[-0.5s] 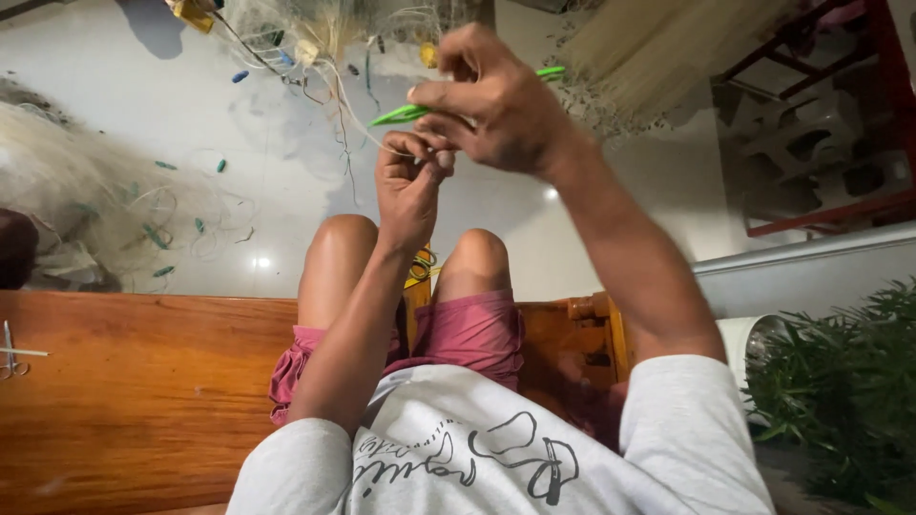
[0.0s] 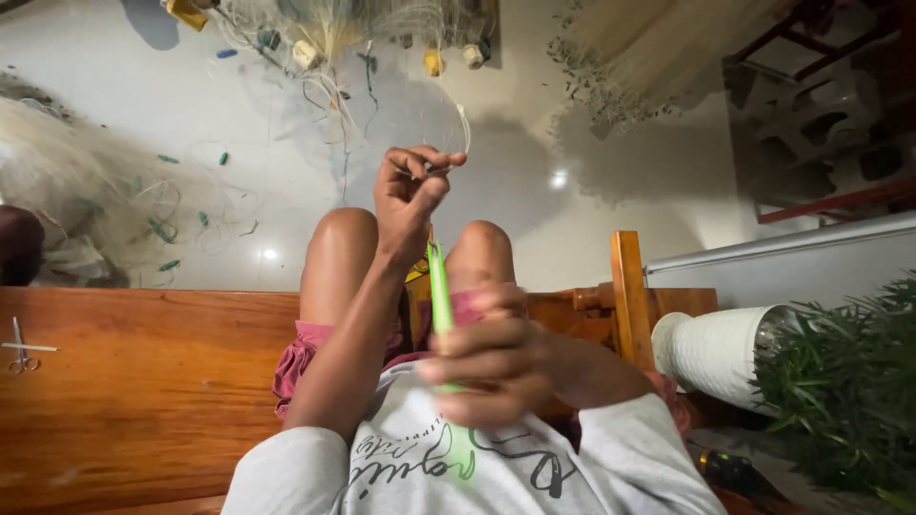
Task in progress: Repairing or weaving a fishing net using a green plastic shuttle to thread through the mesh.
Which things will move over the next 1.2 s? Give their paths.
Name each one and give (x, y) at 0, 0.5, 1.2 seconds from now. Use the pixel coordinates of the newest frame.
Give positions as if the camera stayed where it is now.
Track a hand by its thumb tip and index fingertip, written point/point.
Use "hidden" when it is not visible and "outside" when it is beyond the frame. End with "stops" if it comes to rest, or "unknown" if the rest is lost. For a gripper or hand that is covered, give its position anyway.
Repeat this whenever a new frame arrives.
green plastic net shuttle: (447, 348) (525, 194) (443, 275)
fishing net with white edge line: (461, 149) (468, 164) (476, 168)
left hand: (443, 175)/(422, 174) (413, 187)/(412, 192) (436, 205)/(416, 196)
right hand: (435, 393)/(435, 409) (507, 193)/(496, 177) (424, 305)/(418, 306)

